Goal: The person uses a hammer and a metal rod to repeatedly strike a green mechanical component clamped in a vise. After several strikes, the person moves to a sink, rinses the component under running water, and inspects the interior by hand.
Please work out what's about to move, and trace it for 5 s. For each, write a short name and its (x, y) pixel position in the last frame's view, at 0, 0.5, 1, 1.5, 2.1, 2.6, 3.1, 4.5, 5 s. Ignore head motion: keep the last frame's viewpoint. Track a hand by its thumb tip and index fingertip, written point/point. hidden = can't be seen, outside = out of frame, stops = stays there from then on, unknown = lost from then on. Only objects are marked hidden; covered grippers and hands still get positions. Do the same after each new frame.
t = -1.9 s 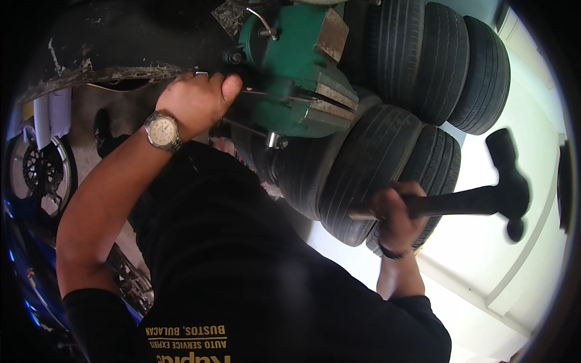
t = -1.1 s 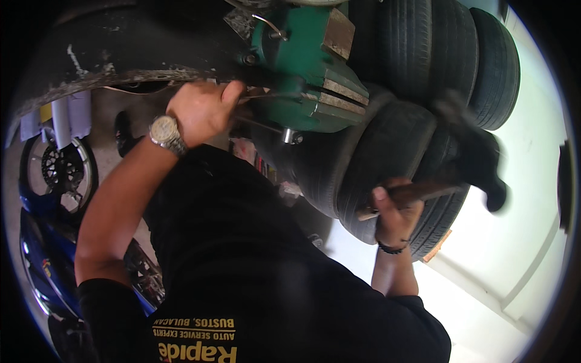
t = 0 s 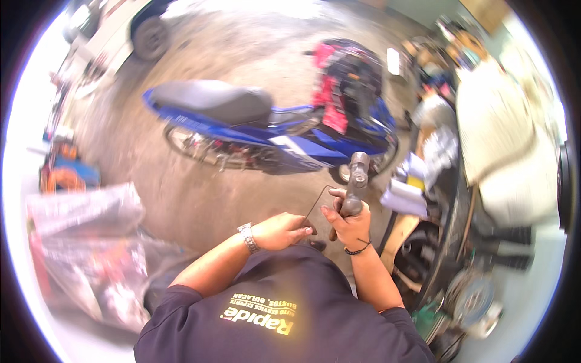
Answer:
ball-peen hammer with wooden handle: (353, 192) (121, 152) (91, 122) (89, 103) (132, 34) (164, 1) outside outside outside
thin bent metal rod: (317, 201) (123, 183) (86, 142) (90, 112) (119, 43) (156, 9) hidden hidden hidden
left hand: (310, 231)/(307, 233) (131, 198)/(140, 197) (87, 149)/(92, 147) (87, 118)/(90, 118) (114, 51)/(115, 48) (150, 14)/(153, 10) (175, 21)/(175, 22) outside outside
right hand: (321, 207)/(330, 197) (119, 171)/(116, 165) (86, 137)/(85, 134) (92, 104)/(93, 100) (129, 35)/(130, 37) outside/(164, 3) outside outside outside

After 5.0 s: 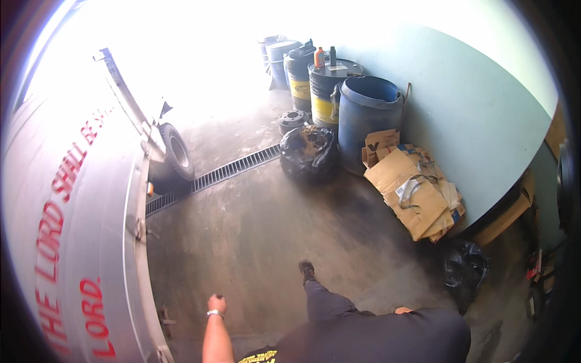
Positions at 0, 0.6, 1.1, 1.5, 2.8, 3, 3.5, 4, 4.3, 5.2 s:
ball-peen hammer with wooden handle: (344, 243) (290, 161) (275, 147) (271, 116) (250, 74) (245, 69) (244, 61) (251, 53) (261, 50) (295, 37)
thin bent metal rod: hidden hidden (203, 61) hidden hidden hidden (219, 69) (233, 51) (239, 44) (277, 40)
left hand: (223, 300)/(222, 298) (217, 233)/(221, 242) (200, 65)/(208, 71) (201, 46)/(205, 50) (209, 91)/(208, 94) (209, 80)/(207, 82) (217, 70)/(216, 71) (226, 64)/(225, 65) (239, 46)/(239, 47) (275, 41)/(275, 41)
right hand: (386, 322)/(390, 325) (294, 169)/(300, 168) (278, 149)/(281, 151) (272, 117)/(275, 116) (250, 75)/(251, 75) (245, 70)/(247, 71) (243, 62)/(245, 63) (251, 54)/(252, 55) (259, 52)/(260, 53) (290, 39)/(291, 40)

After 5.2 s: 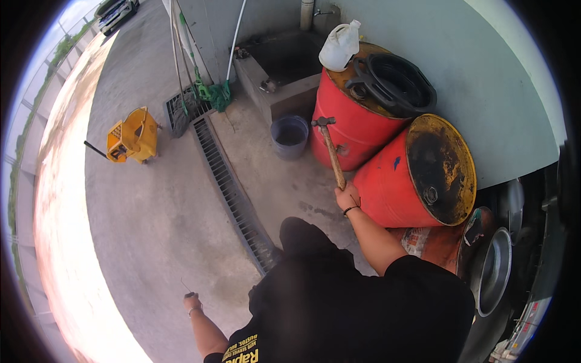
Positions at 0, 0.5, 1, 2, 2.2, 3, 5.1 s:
ball-peen hammer with wooden handle: (333, 156) (341, 102) (338, 89) (321, 86) (321, 86) (321, 86) hidden
thin bent metal rod: (185, 287) (171, 139) (221, 117) (300, 92) (300, 93) (298, 88) (298, 88)
left hand: (198, 294)/(194, 294) (175, 159)/(173, 157) (176, 97)/(177, 96) (259, 100)/(268, 95) (258, 95)/(265, 93) (255, 95)/(265, 97) (311, 34)/(313, 37)
right hand: (337, 188)/(344, 186) (329, 121)/(336, 128) (339, 104)/(348, 114) (295, 99)/(296, 103) (295, 100)/(294, 105) (267, 95)/(279, 97) (318, 14)/(324, 15)

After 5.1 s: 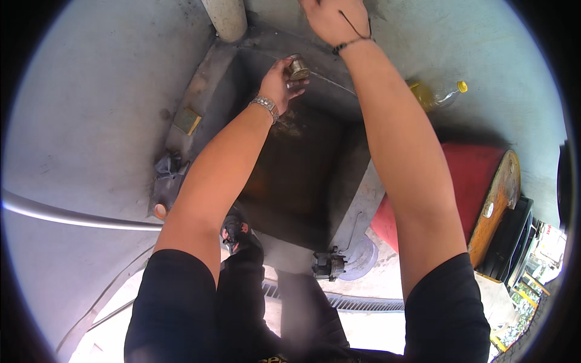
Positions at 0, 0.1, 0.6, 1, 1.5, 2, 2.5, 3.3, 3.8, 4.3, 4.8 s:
small shiny metal piston: (297, 69) (302, 55) (314, 39) (310, 47) (312, 41) (313, 34) (312, 41) (311, 51) stops
left hand: (289, 62)/(295, 63) (294, 44)/(300, 46) (308, 29)/(310, 31) (316, 17)/(317, 26) (316, 26)/(308, 21) (323, 43)/(311, 28) (312, 30)/(316, 41) (301, 33)/(309, 45) (307, 31)/(310, 36) (305, 29)/(310, 34) (305, 35)/(306, 39)
right hand: outside outside (338, 21)/(342, 23) (322, 21)/(320, 26) (315, 32)/(306, 46) (323, 27)/(312, 39) (320, 34)/(319, 48) (314, 30)/(311, 41) (324, 38)/(309, 43) (298, 51)/(316, 37) (295, 58)/(312, 36)

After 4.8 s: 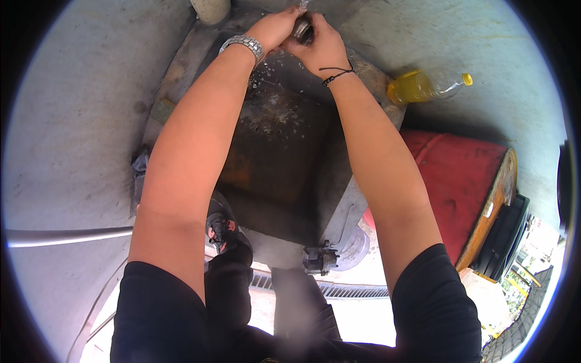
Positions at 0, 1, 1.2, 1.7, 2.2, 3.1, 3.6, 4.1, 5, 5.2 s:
small shiny metal piston: (304, 30) (298, 13) (293, 20) (295, 25) (300, 31) (303, 24) (301, 26) (298, 31) (351, 118) (357, 132)
left hand: (296, 18)/(297, 21) (301, 27)/(298, 9) (301, 29)/(295, 14) (281, 13)/(286, 22) (302, 16)/(303, 23) (293, 10)/(299, 26) (291, 11)/(299, 21) (294, 11)/(299, 26) (290, 13)/(303, 37) (305, 86)/(300, 92)
right hand: (284, 42)/(304, 18) (303, 26)/(299, 24) (301, 30)/(302, 27) (293, 32)/(293, 37) (299, 36)/(296, 39) (287, 35)/(299, 14) (289, 33)/(305, 22) (287, 40)/(306, 18) (313, 35)/(319, 36) (353, 123)/(362, 119)

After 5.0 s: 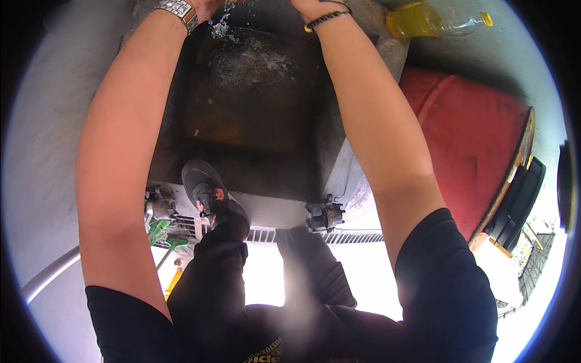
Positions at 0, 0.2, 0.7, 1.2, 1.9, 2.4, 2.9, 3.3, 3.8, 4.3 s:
small shiny metal piston: (344, 52) (354, 69) (377, 117) stops
dark brake caliper housing: (324, 215) (324, 215) (326, 216) (321, 202) outside outside outside outside outside outside
left hand: outside (278, 20)/(276, 29) (309, 221)/(304, 200) (304, 197)/(297, 178) outside outside outside outside outside outside
right hand: outside (347, 59)/(358, 55) (352, 168)/(368, 161) (315, 197)/(328, 188) outside unknown

